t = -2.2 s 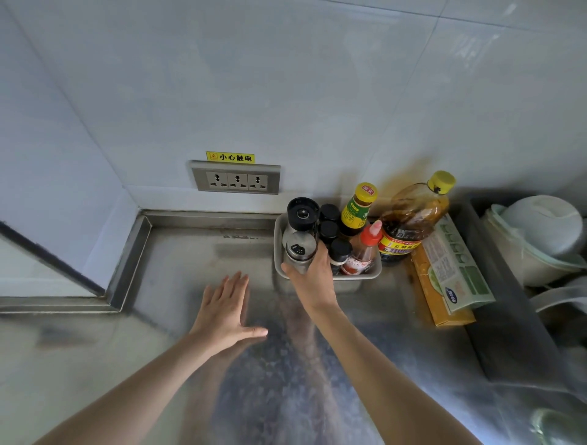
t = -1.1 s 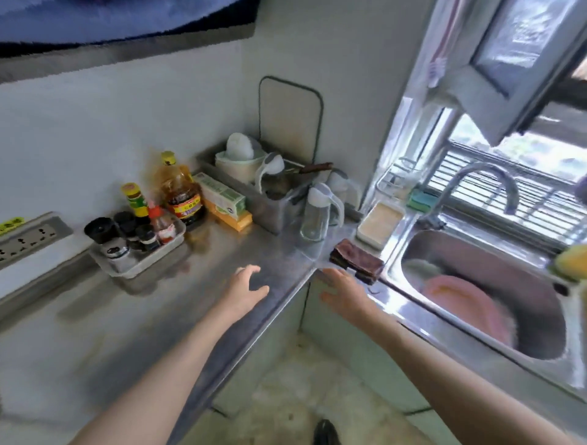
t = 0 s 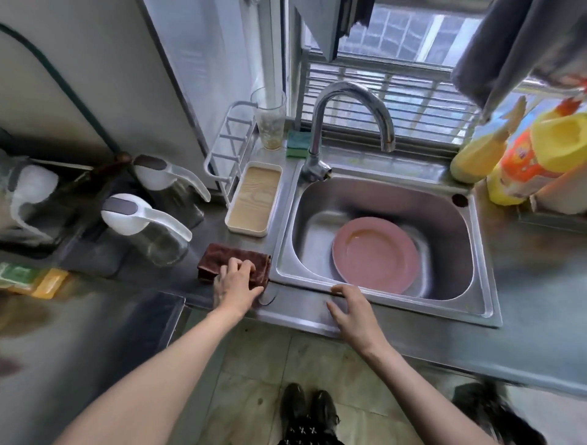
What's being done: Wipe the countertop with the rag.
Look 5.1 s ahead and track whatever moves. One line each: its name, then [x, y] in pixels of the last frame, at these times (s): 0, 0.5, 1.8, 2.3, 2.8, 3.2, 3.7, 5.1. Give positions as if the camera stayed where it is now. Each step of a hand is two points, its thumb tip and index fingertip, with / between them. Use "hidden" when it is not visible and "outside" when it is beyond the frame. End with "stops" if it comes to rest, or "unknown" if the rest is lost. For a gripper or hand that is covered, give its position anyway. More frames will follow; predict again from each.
dark brown rag: [234, 266] [256, 252] outside outside outside outside [575, 308] outside
left hand: [261, 283]/[253, 269] [259, 249]/[257, 250] outside [575, 293]/outside [573, 325]/[571, 311] [548, 332]/[515, 274] [549, 333]/[513, 273] [547, 358]/[492, 315]
right hand: [331, 304]/[331, 293] [336, 284]/[339, 273] outside outside outside [571, 328]/[575, 308] [550, 310]/[549, 286] outside

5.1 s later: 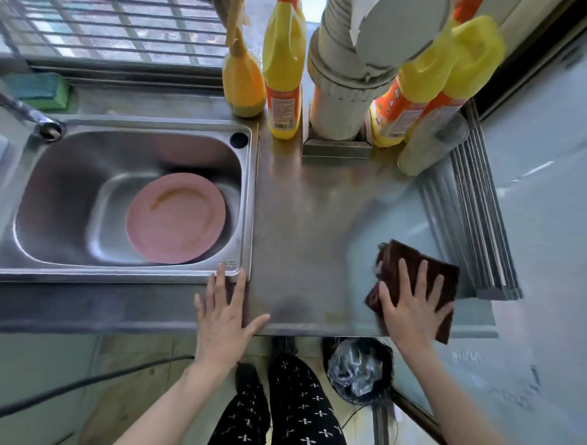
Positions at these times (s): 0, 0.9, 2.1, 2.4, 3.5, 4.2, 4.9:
dark brown rag: [415, 289] [285, 314] [135, 298] [23, 299] [176, 280] [251, 160] [206, 114]
left hand: [269, 309]/[240, 271] [153, 333]/[95, 307] [5, 362]/outside outside [39, 279]/[51, 258] [114, 194]/[111, 177] [103, 169]/[86, 148]
right hand: [380, 284]/[399, 261] [259, 309]/[280, 281] [108, 323]/[110, 281] [14, 332]/[4, 314] [149, 273]/[178, 261] [236, 145]/[255, 132] [187, 108]/[202, 93]

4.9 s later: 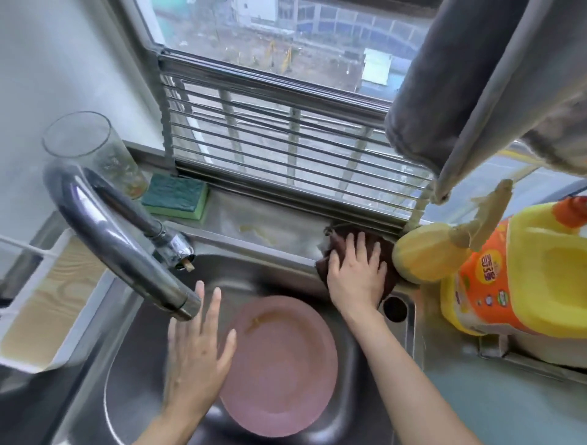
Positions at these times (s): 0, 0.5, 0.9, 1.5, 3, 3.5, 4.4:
dark brown rag: [356, 261] [324, 246] [279, 233] [283, 249] outside outside outside
left hand: [233, 331]/[217, 290] [220, 292]/[199, 256] [224, 296]/[203, 256] [165, 370]/[145, 327] outside outside outside
right hand: [337, 252]/[354, 231] [300, 238]/[313, 217] [252, 242]/[252, 219] [268, 257]/[258, 235] outside outside outside

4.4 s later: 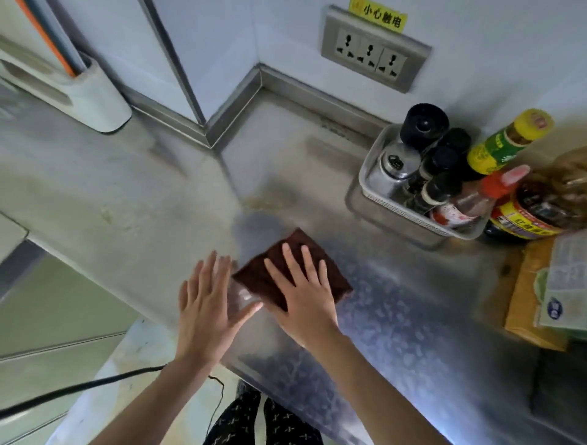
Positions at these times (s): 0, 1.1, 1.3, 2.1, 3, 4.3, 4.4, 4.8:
dark brown rag: [293, 272] [281, 163] [258, 190] [290, 225] [177, 262] [168, 177] [125, 177] [25, 175]
left hand: [265, 301]/[226, 259] [250, 270]/[201, 223] [251, 271]/[210, 234] [169, 302]/[122, 263] [43, 255]/outside outside outside outside
right hand: [268, 295]/[273, 262] [253, 171]/[259, 147] [243, 216]/[233, 188] [261, 235]/[274, 206] [145, 245]/[180, 230] [140, 167]/[168, 153] [96, 171]/[120, 153] [6, 197]/[9, 176]

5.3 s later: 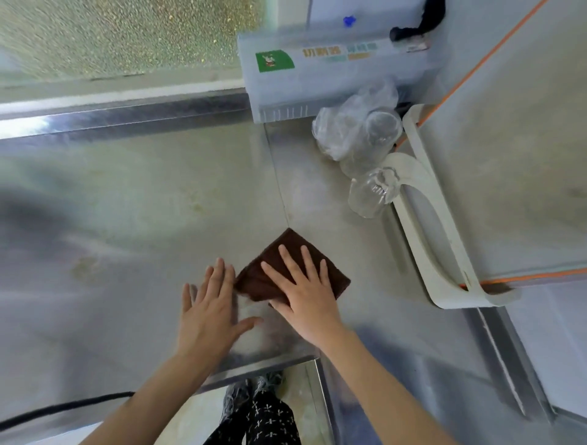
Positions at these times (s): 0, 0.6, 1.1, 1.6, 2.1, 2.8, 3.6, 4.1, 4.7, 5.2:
dark brown rag: [292, 269] [248, 269] [195, 230] [210, 176] [223, 147] [137, 167] [103, 170] [97, 215] [158, 290] [197, 323]
left hand: [265, 308]/[224, 254] [200, 293]/[147, 249] [200, 295]/[150, 252] [141, 248]/[74, 213] [137, 241]/[70, 206] [98, 234]/[63, 207] outside outside [37, 393]/outside [45, 391]/outside
right hand: [269, 295]/[264, 260] [236, 304]/[215, 277] [176, 259]/[161, 229] [180, 189]/[184, 164] [191, 143]/[207, 127] [111, 189]/[111, 163] [76, 186]/[79, 158] [79, 242]/[70, 211] [127, 304]/[137, 268] [166, 334]/[179, 297]

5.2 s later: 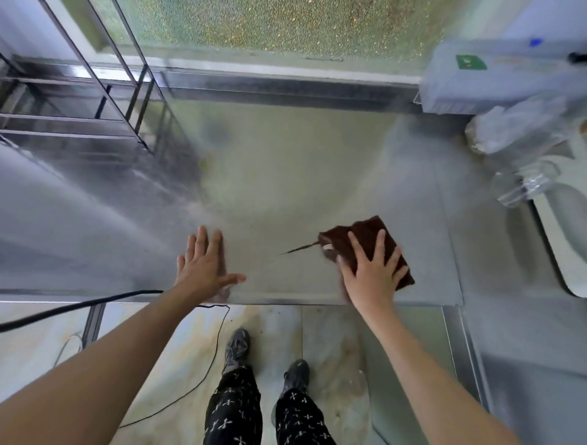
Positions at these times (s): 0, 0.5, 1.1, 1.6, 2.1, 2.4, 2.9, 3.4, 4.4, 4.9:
dark brown rag: [367, 252] [345, 265] [270, 247] [212, 245] [213, 211] [254, 155] [241, 121] [206, 125] [206, 139] [172, 187]
left hand: [247, 273]/[216, 227] [242, 270]/[213, 226] [170, 263]/[145, 212] [157, 265]/[143, 213] [150, 208]/[142, 177] [157, 201]/[140, 167] [155, 202]/[132, 165] [153, 199]/[138, 171] [125, 207]/[111, 176] [91, 226]/[85, 182]
right hand: [340, 255]/[351, 231] [321, 272]/[333, 245] [249, 252]/[258, 225] [189, 259]/[197, 233] [190, 230]/[194, 209] [227, 151]/[242, 135] [218, 124]/[229, 108] [191, 141]/[189, 125] [193, 154]/[188, 138] [155, 202]/[159, 184]

